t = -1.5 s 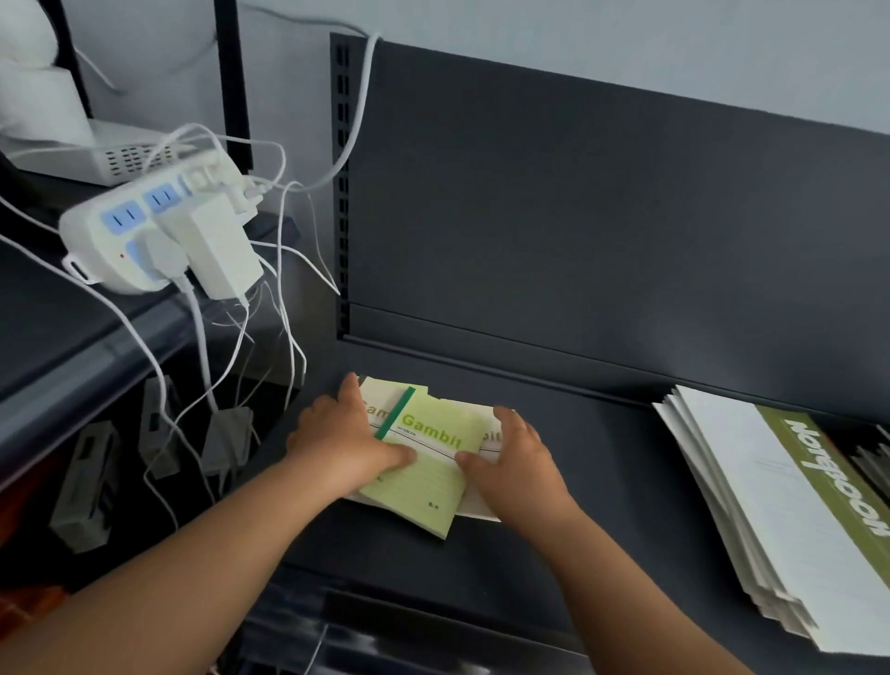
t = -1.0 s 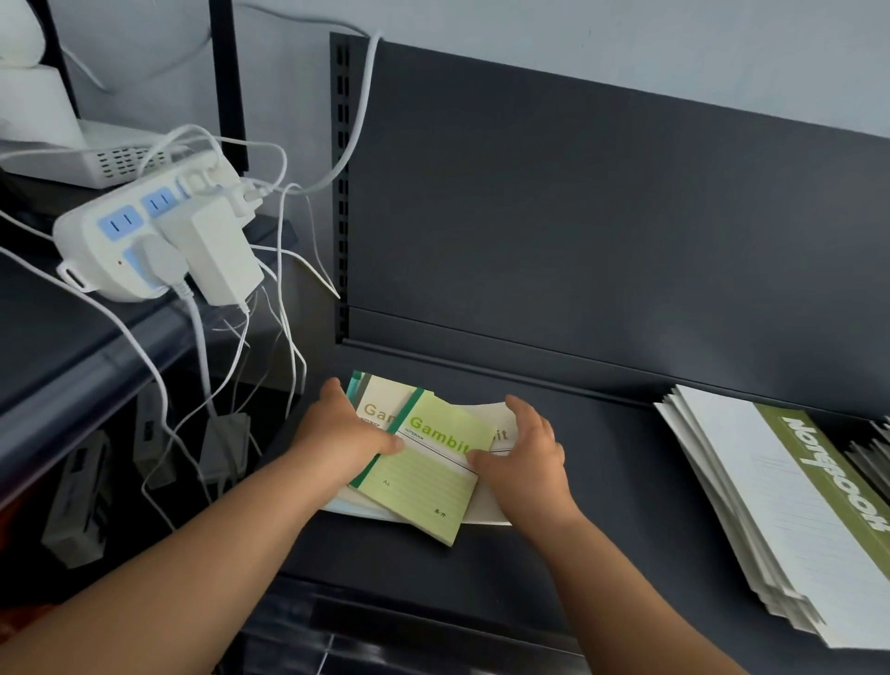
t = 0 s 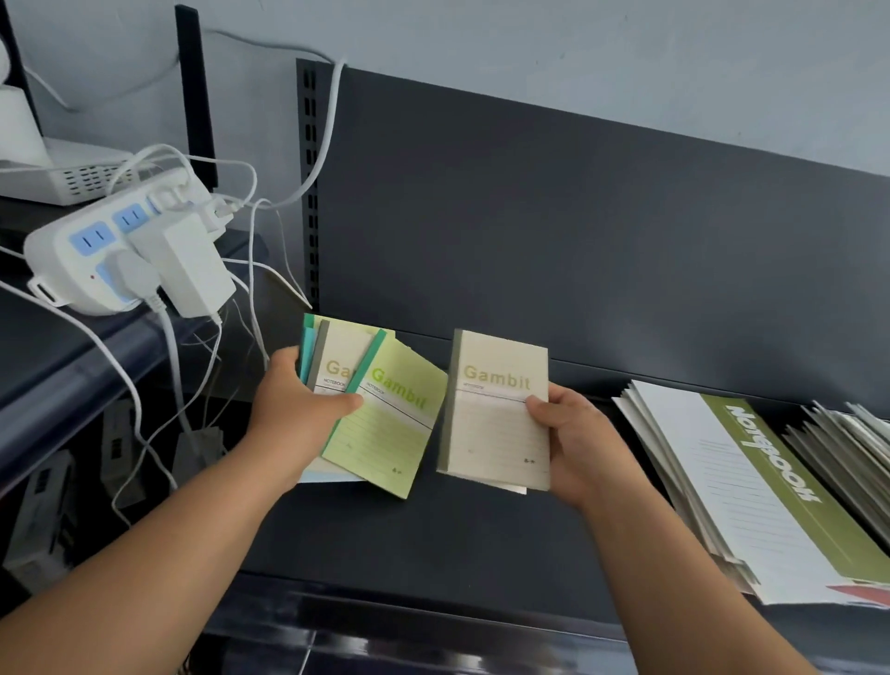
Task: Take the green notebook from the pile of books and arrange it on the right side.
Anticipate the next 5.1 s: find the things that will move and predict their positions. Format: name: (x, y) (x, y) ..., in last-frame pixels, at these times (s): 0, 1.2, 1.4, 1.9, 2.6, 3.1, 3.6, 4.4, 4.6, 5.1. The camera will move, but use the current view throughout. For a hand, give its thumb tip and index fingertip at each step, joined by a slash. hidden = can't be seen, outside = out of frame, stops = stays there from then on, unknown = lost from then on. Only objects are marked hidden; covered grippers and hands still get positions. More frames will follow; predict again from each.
green-topped bunch of Gambit notebooks: (375, 411) outside outside outside outside outside outside outside outside outside
beige Gambit notebooks: (496, 411) outside outside outside outside outside outside outside outside outside
left hand: (360, 396)/(325, 352) outside outside outside outside outside outside outside outside outside
right hand: (523, 407)/(513, 391) outside outside outside outside outside outside outside outside outside

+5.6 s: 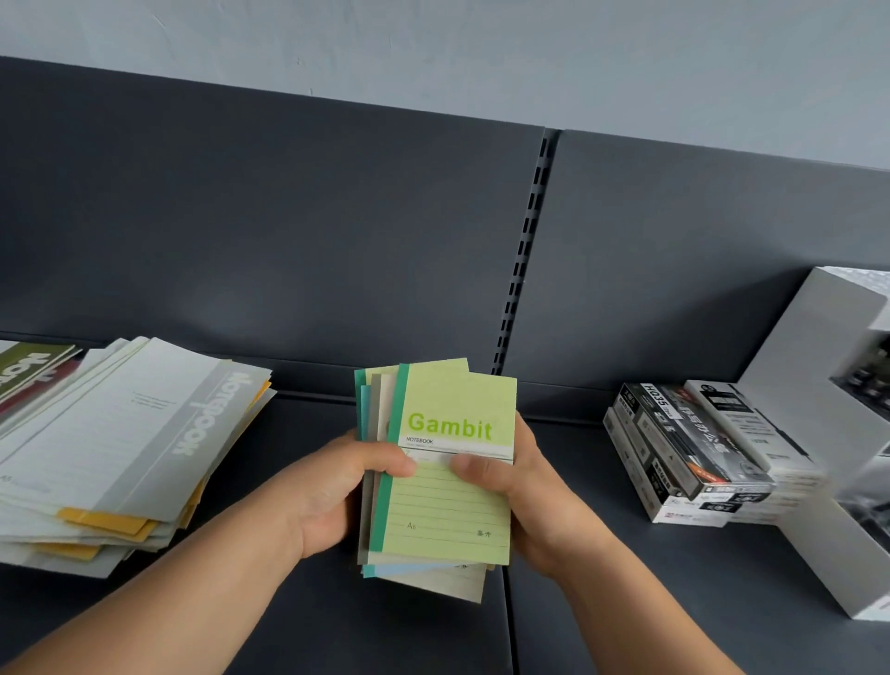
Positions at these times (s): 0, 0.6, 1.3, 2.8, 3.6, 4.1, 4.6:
green-topped bunch of Gambit notebooks: (445, 469) (448, 514) (443, 515) (447, 509) (447, 505) (448, 503) (440, 457)
stack of orange-spined small notebooks: (419, 501) (451, 410) (450, 416) (450, 407) (453, 404) (453, 404) (444, 444)
left hand: (423, 481)/(434, 445) (440, 537)/(404, 363) (422, 362)/(418, 335) (430, 500)/(420, 374) (441, 521)/(440, 438) (435, 523)/(436, 427) (443, 444)/(388, 412)
right hand: (441, 470)/(454, 418) (461, 512)/(478, 383) (488, 425)/(501, 359) (511, 442)/(498, 375) (437, 496)/(452, 451) (439, 518)/(449, 457) (442, 468)/(455, 448)

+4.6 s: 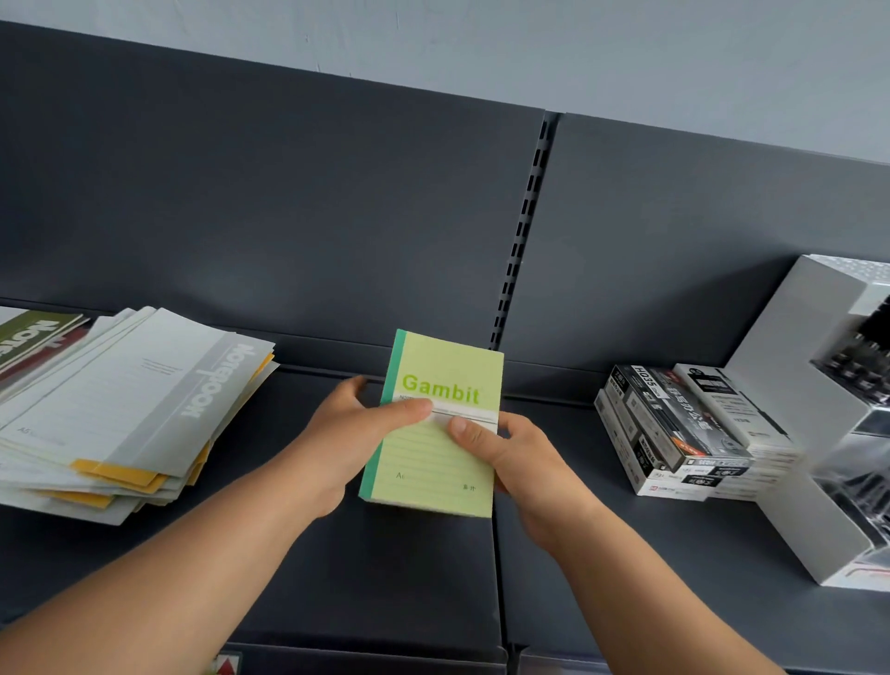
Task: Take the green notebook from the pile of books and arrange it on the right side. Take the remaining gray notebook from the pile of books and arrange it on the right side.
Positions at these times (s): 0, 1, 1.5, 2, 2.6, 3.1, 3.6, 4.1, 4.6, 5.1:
green-topped bunch of Gambit notebooks: (437, 425) (429, 408) (429, 406) (406, 411) stops
stack of orange-spined small notebooks: (441, 414) (422, 485) (421, 481) (398, 477) stops
bunch of gray notebooks: (139, 397) (139, 397) (139, 397) (139, 397) (139, 397) (139, 397) (144, 401) (136, 402) (200, 341) (265, 439)
left hand: (440, 408)/(388, 383) (431, 390)/(422, 412) (409, 360)/(359, 353) (313, 419)/(273, 353) outside outside (72, 372)/(41, 330) (101, 369)/(94, 370) (114, 380)/(107, 315) (187, 471)/(219, 395)
right hand: (439, 430)/(451, 420) (427, 399)/(442, 424) (464, 384)/(496, 384) (390, 419)/(410, 358) (90, 512)/(188, 437) (185, 427)/(258, 405) (181, 404)/(181, 408) (162, 392)/(170, 406) (224, 380)/(252, 348) (302, 457)/(322, 407)

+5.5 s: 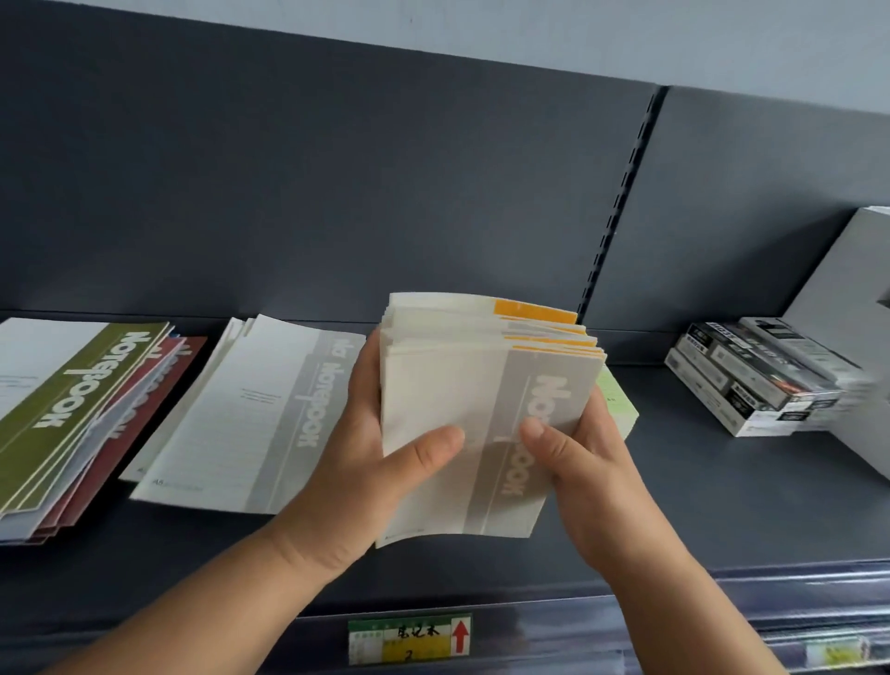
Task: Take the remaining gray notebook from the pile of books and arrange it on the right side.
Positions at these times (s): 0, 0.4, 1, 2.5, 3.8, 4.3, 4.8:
bunch of gray notebooks: (480, 425) (472, 435) (467, 440) (410, 440) (340, 407) stops
bunch of gray notebooks: (253, 415) (253, 415) (253, 415) (278, 420) (283, 410) (255, 402) (248, 346)
left hand: (462, 437)/(426, 331) (442, 390)/(364, 266) (401, 316)/(430, 325) (248, 379)/(205, 359) (248, 330)/(249, 372) (224, 391)/(211, 378) (152, 417)/(142, 334)
right hand: (511, 429)/(517, 361) (549, 405)/(543, 322) (549, 324)/(550, 353) (463, 411)/(466, 397) (278, 407)/(304, 374) (261, 403)/(266, 373) (241, 383)/(286, 332)

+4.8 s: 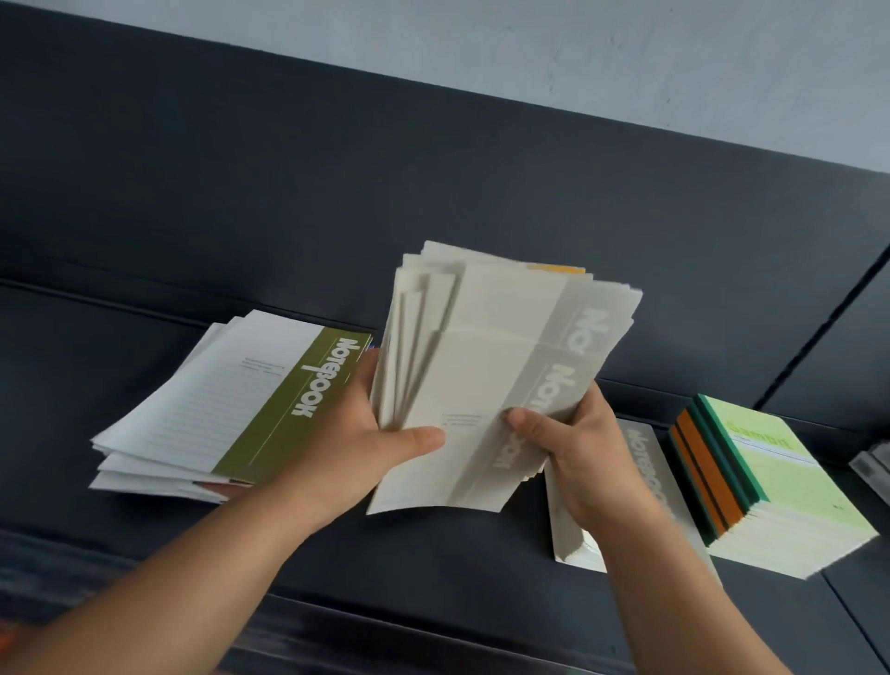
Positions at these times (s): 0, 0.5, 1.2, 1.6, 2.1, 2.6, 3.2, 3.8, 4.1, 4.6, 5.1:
bunch of gray notebooks: (487, 383) (473, 420) (474, 419) (480, 414) (482, 415) (476, 414) (475, 408) (480, 394) (570, 388) (651, 461) (642, 483)
left hand: (442, 441)/(425, 362) (449, 436)/(406, 302) (474, 416)/(391, 284) (470, 429)/(406, 286) (476, 392)/(411, 270) (419, 397)/(430, 304) (428, 422)/(437, 339) (431, 403)/(440, 354) (525, 367)/(514, 363) (609, 434)/(598, 437) (613, 445)/(578, 447)
right hand: (499, 421)/(520, 375) (491, 431)/(510, 362) (507, 406)/(569, 319) (502, 415)/(546, 324) (514, 411)/(540, 332) (523, 417)/(509, 369) (513, 429)/(509, 373) (518, 405)/(524, 371) (614, 366)/(615, 359) (677, 447)/(683, 449) (631, 433)/(665, 432)

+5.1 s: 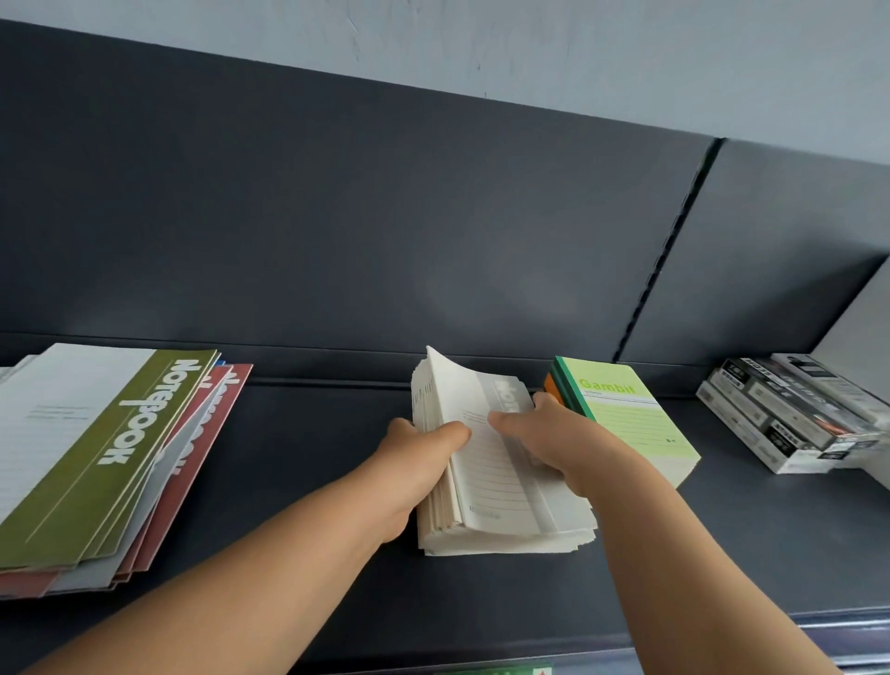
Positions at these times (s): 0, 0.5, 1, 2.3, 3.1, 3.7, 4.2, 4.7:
bunch of gray notebooks: (501, 544) (472, 545) (370, 541) (364, 533) (366, 543) (371, 293) (365, 293) (362, 297)
bunch of gray notebooks: (501, 457) (473, 457) (388, 447) (377, 432) (379, 436) (383, 407) (381, 412) (381, 416)
left hand: (466, 425)/(440, 433) (451, 429)/(422, 436) (362, 419)/(366, 432) (340, 383)/(334, 423) (335, 435)/(336, 448) (338, 434)/(339, 327) (345, 438)/(351, 336) (337, 445)/(314, 330)
right hand: (490, 408)/(529, 400) (471, 417)/(521, 410) (393, 374)/(411, 406) (416, 395)/(431, 412) (410, 433)/(417, 421) (418, 420)/(413, 351) (399, 426)/(398, 353) (410, 434)/(407, 356)

